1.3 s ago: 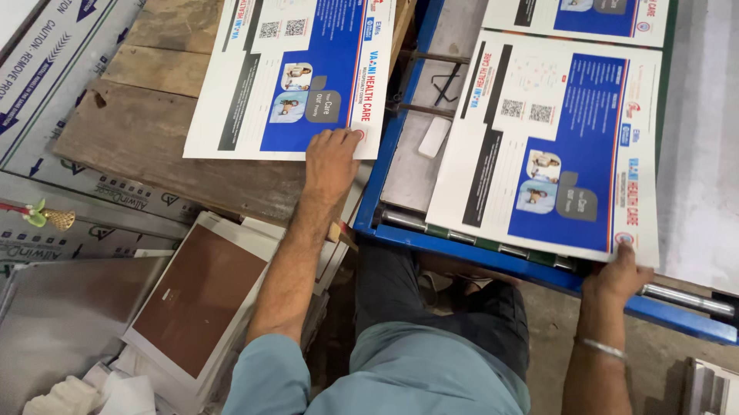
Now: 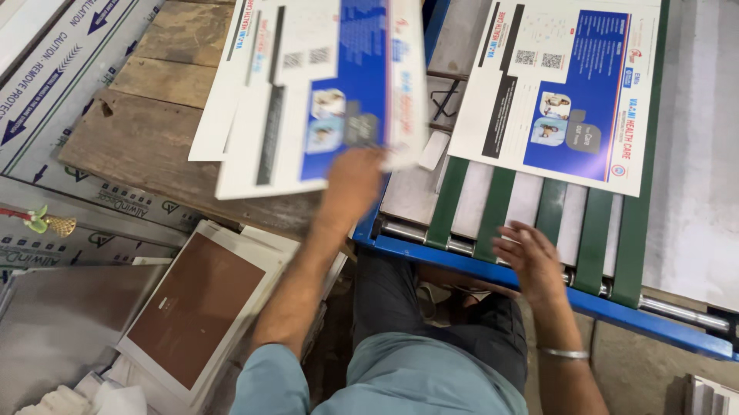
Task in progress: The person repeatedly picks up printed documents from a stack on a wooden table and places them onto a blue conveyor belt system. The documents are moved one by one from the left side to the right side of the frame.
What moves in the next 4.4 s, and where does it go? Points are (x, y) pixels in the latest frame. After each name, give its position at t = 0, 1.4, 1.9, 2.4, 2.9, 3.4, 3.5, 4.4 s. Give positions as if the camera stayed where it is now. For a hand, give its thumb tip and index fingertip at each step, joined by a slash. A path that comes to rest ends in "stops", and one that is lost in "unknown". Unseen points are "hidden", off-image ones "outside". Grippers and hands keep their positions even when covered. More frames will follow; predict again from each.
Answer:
blue and white printed sheet: (323, 92) (533, 195) (545, 165) (540, 142) (553, 95) stops
blue and white printed sheet: (222, 98) (222, 98) (222, 98) (222, 98) (222, 98) (294, 74) (290, 79) (570, 154)
left hand: (377, 170)/(382, 149) (363, 168)/(359, 141) (359, 167)/(359, 147) (361, 165)/(354, 142) (358, 167)/(353, 143) (339, 157)/(343, 135) (340, 152)/(343, 131) (361, 159)/(365, 140)
right hand: (524, 231)/(511, 222) (618, 314)/(629, 303) (629, 274)/(632, 265) (618, 235)/(620, 227) (610, 259)/(603, 257) (566, 249)/(559, 240) (542, 240)/(535, 230) (658, 255)/(678, 240)

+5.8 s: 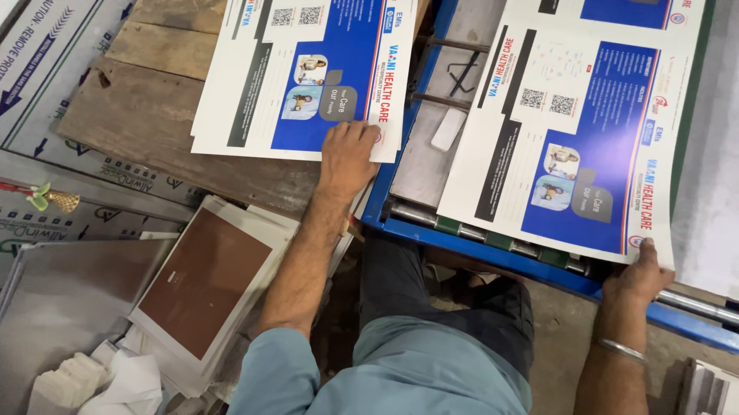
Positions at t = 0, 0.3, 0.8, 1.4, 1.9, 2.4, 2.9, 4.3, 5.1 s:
blue and white printed sheet: (570, 136) (565, 121) (598, 27) (598, 27) (598, 27) (598, 27) (598, 27) hidden hidden
blue and white printed sheet: (305, 58) (305, 58) (293, 64) (478, 108) (591, 140) (565, 159) (560, 182) (603, 32) (603, 32)
blue and white printed sheet: hidden hidden hidden (297, 60) (297, 60) (297, 60) (297, 60) (297, 60) (566, 133)
left hand: (376, 154)/(377, 131) (377, 154)/(368, 125) (352, 121)/(354, 107) (417, 180)/(408, 142) (376, 135)/(374, 124) (378, 141)/(375, 121) (380, 147)/(372, 116) (323, 89)/(323, 74) (377, 141)/(378, 113)
right hand: (648, 241)/(655, 242) (644, 237)/(633, 237) (597, 242)/(592, 231) (579, 200)/(594, 182) (661, 238)/(676, 225) (635, 270)/(652, 259) (614, 300)/(628, 287) (588, 244)/(581, 234) (640, 228)/(659, 220)

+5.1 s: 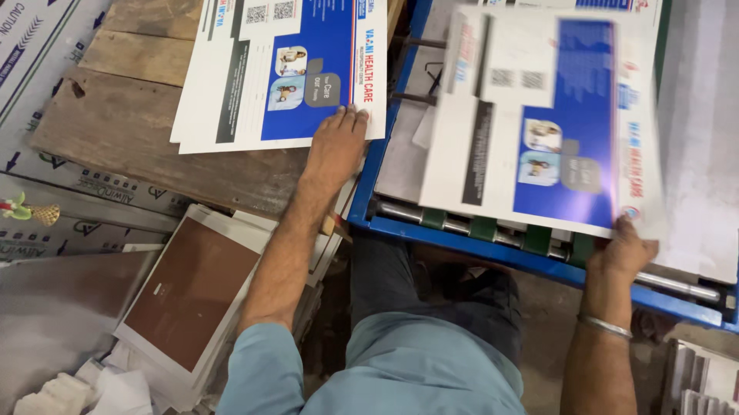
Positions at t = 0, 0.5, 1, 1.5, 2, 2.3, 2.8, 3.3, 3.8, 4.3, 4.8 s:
blue and white printed sheet: (545, 118) (564, 125) (548, 149) (552, 156) (571, 122) (584, 86) (584, 86) (584, 86) (584, 86) hidden hidden
blue and white printed sheet: (286, 55) (286, 55) (286, 55) (286, 55) (286, 55) (286, 55) (286, 55) (365, 77) (522, 115) (561, 131) (557, 166)
left hand: (363, 138)/(362, 110) (368, 132)/(361, 116) (371, 145)/(361, 118) (361, 147)/(364, 118) (369, 144)/(359, 112) (367, 143)/(359, 115) (361, 145)/(357, 117) (427, 176)/(437, 150) (362, 139)/(352, 105) (351, 137)/(356, 112) (356, 132)/(358, 112)
right hand: (624, 210)/(642, 201) (634, 226)/(648, 224) (613, 258)/(627, 244) (609, 271)/(622, 258) (616, 223)/(619, 216) (617, 235)/(606, 234) (589, 240)/(583, 234) (491, 207)/(477, 191) (627, 211)/(639, 195) (638, 242)/(660, 239) (622, 294)/(633, 279)

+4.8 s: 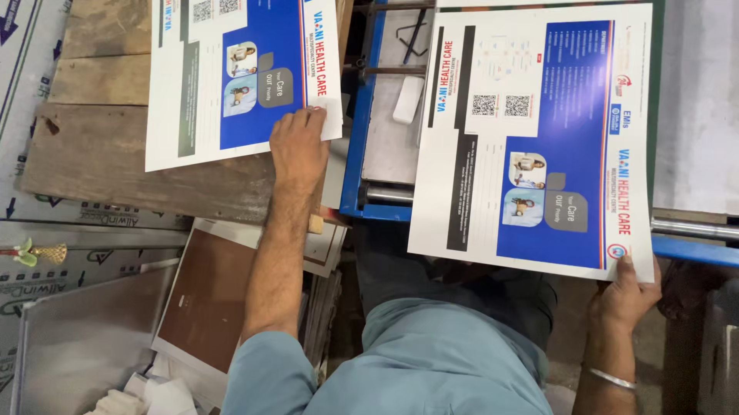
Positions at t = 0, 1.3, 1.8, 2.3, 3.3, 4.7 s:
blue and white printed sheet: (533, 138) outside outside outside outside hidden
blue and white printed sheet: (240, 60) (293, 68) (259, 37) (407, 96) (597, 123) (530, 51)
left hand: (325, 131)/(322, 110) (316, 134)/(302, 117) (239, 91)/(231, 82) (429, 204)/(432, 164) (320, 132)/(318, 105) (328, 145)/(324, 109)
right hand: (623, 255)/(633, 238) (587, 225)/(584, 217) (550, 199)/(545, 191) (466, 159)/(457, 150) (628, 236)/(638, 225) (614, 153)/(618, 142)

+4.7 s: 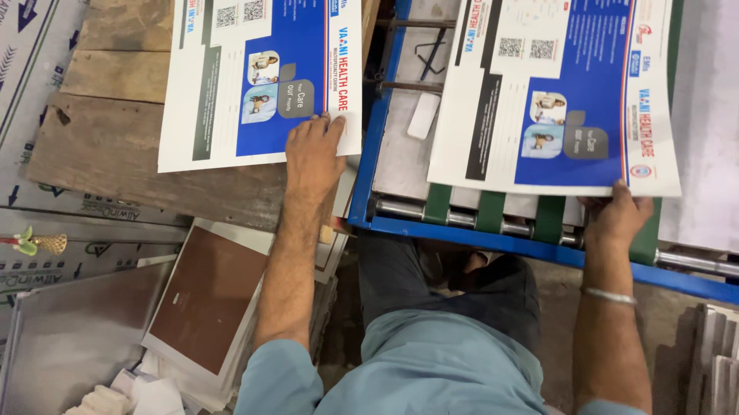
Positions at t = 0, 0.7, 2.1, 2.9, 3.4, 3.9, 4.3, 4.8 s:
blue and white printed sheet: (552, 83) (543, 34) (543, 34) hidden hidden hidden hidden hidden
blue and white printed sheet: (263, 63) (258, 59) (558, 97) (533, 125) (533, 94) (522, 56) stops
blue and white printed sheet: hidden hidden (257, 65) (257, 65) (257, 65) (257, 65) (247, 77) (373, 97)
left hand: (342, 154)/(342, 119) (337, 157)/(333, 119) (340, 148)/(337, 120) (339, 144)/(331, 112) (340, 142)/(327, 115) (337, 145)/(327, 117) (312, 117)/(307, 99) (443, 195)/(434, 152)
right hand: (621, 182)/(626, 172) (588, 195)/(580, 191) (662, 186)/(675, 171) (625, 232)/(635, 218) (623, 201)/(621, 191) (604, 221)/(596, 215) (569, 198)/(561, 191) (502, 166)/(505, 143)

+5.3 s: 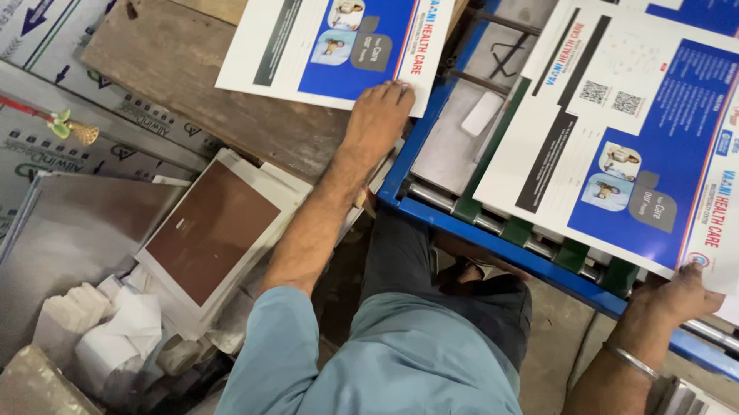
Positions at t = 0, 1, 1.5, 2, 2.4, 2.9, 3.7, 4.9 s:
blue and white printed sheet: (624, 133) (622, 173) (642, 137) (673, 96) (673, 96) (673, 96) (673, 96) hidden
blue and white printed sheet: (341, 29) (341, 29) (341, 29) (341, 29) (325, 27) (455, 81) (631, 142) (605, 145)
left hand: (399, 107)/(407, 90) (419, 124)/(401, 88) (407, 124)/(401, 91) (409, 128)/(404, 95) (378, 100)/(382, 78) (489, 227)/(500, 182) (397, 127)/(408, 99) (417, 129)/(405, 97)
right hand: (698, 261)/(709, 248) (633, 303)/(646, 288) (658, 256)/(665, 245) (653, 275)/(642, 267) (624, 250)/(615, 242) (540, 197)/(543, 179) (688, 264)/(702, 256) (662, 267)/(673, 262)

